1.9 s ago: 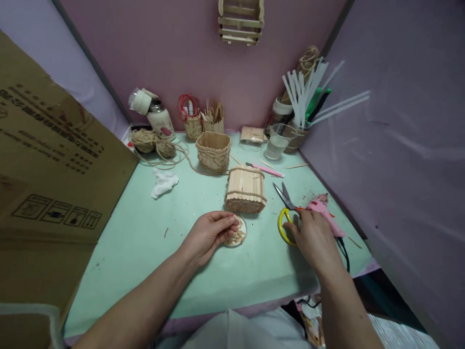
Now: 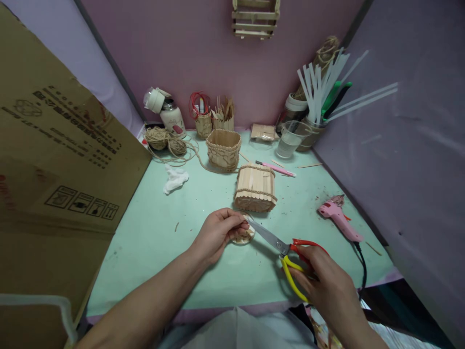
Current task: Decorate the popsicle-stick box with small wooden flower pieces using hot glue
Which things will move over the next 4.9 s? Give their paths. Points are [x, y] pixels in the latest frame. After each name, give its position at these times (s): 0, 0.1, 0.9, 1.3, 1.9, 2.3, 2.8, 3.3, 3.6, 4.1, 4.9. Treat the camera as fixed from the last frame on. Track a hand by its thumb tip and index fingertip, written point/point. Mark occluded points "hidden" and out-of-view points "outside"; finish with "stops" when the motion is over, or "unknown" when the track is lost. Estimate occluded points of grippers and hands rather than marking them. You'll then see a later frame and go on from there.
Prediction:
left hand: [246, 215]/[242, 221] [246, 215]/[242, 221] [246, 217]/[244, 222] [249, 218]/[245, 222] [247, 217]/[244, 223] [247, 218]/[245, 224] [249, 219]/[247, 225] [249, 215]/[246, 219] [251, 215]/[246, 218] [254, 219]/[249, 219] [255, 220]/[251, 220]
right hand: [291, 263]/[291, 252] [291, 262]/[292, 252] [291, 267]/[290, 258] [286, 272]/[290, 267] [291, 267]/[293, 254] [293, 266]/[294, 254] [292, 269]/[291, 258] [293, 267]/[298, 262] [283, 270]/[295, 259] [272, 269]/[284, 255] [273, 268]/[283, 258]

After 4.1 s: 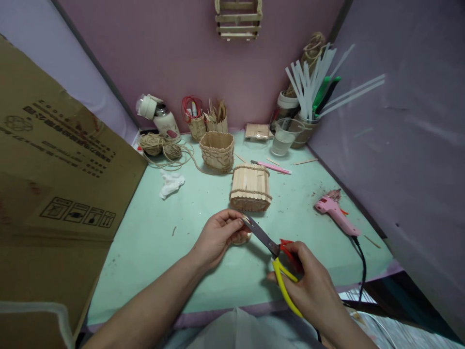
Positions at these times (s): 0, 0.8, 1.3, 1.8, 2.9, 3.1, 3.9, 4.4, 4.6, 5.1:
scissors with red and yellow handles: [277, 252] [277, 253] [278, 254] [279, 256] [284, 259] [284, 259] [311, 242] [289, 222] [293, 224] [293, 224]
small thin wooden piece: [246, 221] [248, 223] [247, 223] [248, 224] [253, 229] [253, 229] [257, 230] [254, 231] [257, 234] [256, 235]
left hand: [248, 219]/[244, 220] [248, 220]/[245, 221] [249, 221]/[246, 221] [250, 222]/[247, 222] [256, 227]/[254, 228] [257, 227]/[254, 227] [256, 226]/[252, 228] [256, 226]/[251, 230] [260, 230]/[254, 234] [256, 237]/[257, 239]
right hand: [270, 268]/[281, 254] [271, 268]/[280, 257] [271, 269]/[281, 260] [269, 271]/[282, 260] [279, 271]/[290, 271] [280, 270]/[290, 272] [298, 248]/[316, 252] [292, 236]/[294, 227] [280, 240]/[276, 235] [261, 235]/[259, 240]

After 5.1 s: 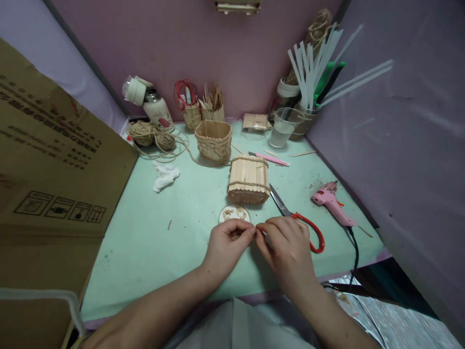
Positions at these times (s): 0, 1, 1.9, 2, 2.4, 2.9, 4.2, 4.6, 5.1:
small thin wooden piece: [255, 228] [260, 239] [261, 241] [263, 240] [260, 238] [256, 219] [248, 221] stops
small wooden petal piece: hidden hidden hidden hidden hidden [243, 211] [244, 219] stops
left hand: [255, 229]/[255, 232] [257, 233]/[258, 238] [234, 211]/[237, 207] [230, 209]/[233, 208] [236, 214]/[237, 213] [241, 211]/[242, 211] [251, 217]/[242, 217] [252, 219]/[244, 219] [252, 220]/[244, 219]
right hand: [260, 228]/[258, 233] [266, 233]/[261, 243] [259, 243]/[263, 248] [261, 240]/[263, 244] [261, 238]/[260, 245] [255, 218]/[256, 223] [247, 218]/[250, 226] [250, 218]/[249, 225] [251, 218]/[255, 229]

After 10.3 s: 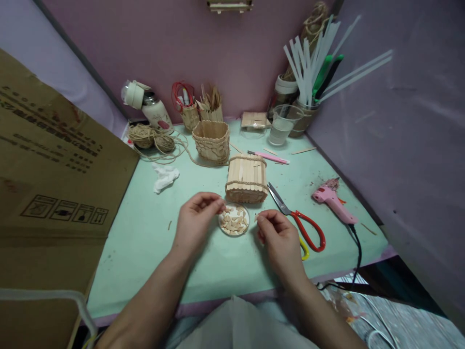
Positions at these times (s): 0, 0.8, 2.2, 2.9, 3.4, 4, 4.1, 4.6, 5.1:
small wooden petal piece: [224, 201] [209, 195] [212, 198] [231, 212] [233, 213] [234, 213] [234, 212] [234, 214] [219, 202]
left hand: [227, 200]/[221, 200] [210, 192]/[206, 193] [214, 195]/[210, 196] [236, 210]/[231, 209] [239, 211]/[233, 212] [240, 211]/[235, 213] [240, 211]/[234, 213] [240, 212]/[235, 213] [221, 199]/[216, 199]
right hand: [257, 215]/[259, 220] [245, 217]/[242, 218] [222, 219]/[223, 221] [238, 213]/[240, 209] [240, 212]/[238, 212] [239, 213]/[238, 212] [240, 214]/[238, 213] [241, 214]/[238, 213] [244, 212]/[240, 212]

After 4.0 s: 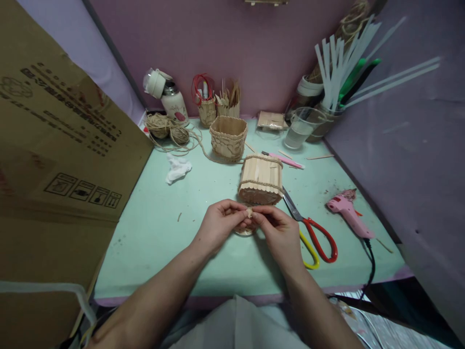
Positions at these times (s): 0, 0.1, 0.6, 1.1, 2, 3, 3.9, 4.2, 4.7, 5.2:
small wooden petal piece: [248, 211] [248, 211] [248, 213] [233, 199] [232, 198] [248, 210] [248, 212] [247, 211] [233, 198] [234, 198]
left hand: [255, 211]/[248, 211] [254, 211]/[247, 212] [255, 212]/[248, 212] [236, 196]/[230, 196] [235, 196]/[229, 196] [252, 209]/[245, 209] [255, 211]/[248, 211] [251, 209]/[244, 208] [237, 197]/[231, 197] [237, 198]/[232, 197]
right hand: [253, 213]/[251, 211] [253, 213]/[251, 212] [254, 213]/[251, 212] [257, 212]/[253, 212] [244, 223]/[240, 226] [253, 211]/[253, 209] [252, 210]/[252, 212] [253, 210]/[253, 212] [238, 227]/[235, 230] [242, 223]/[241, 230]

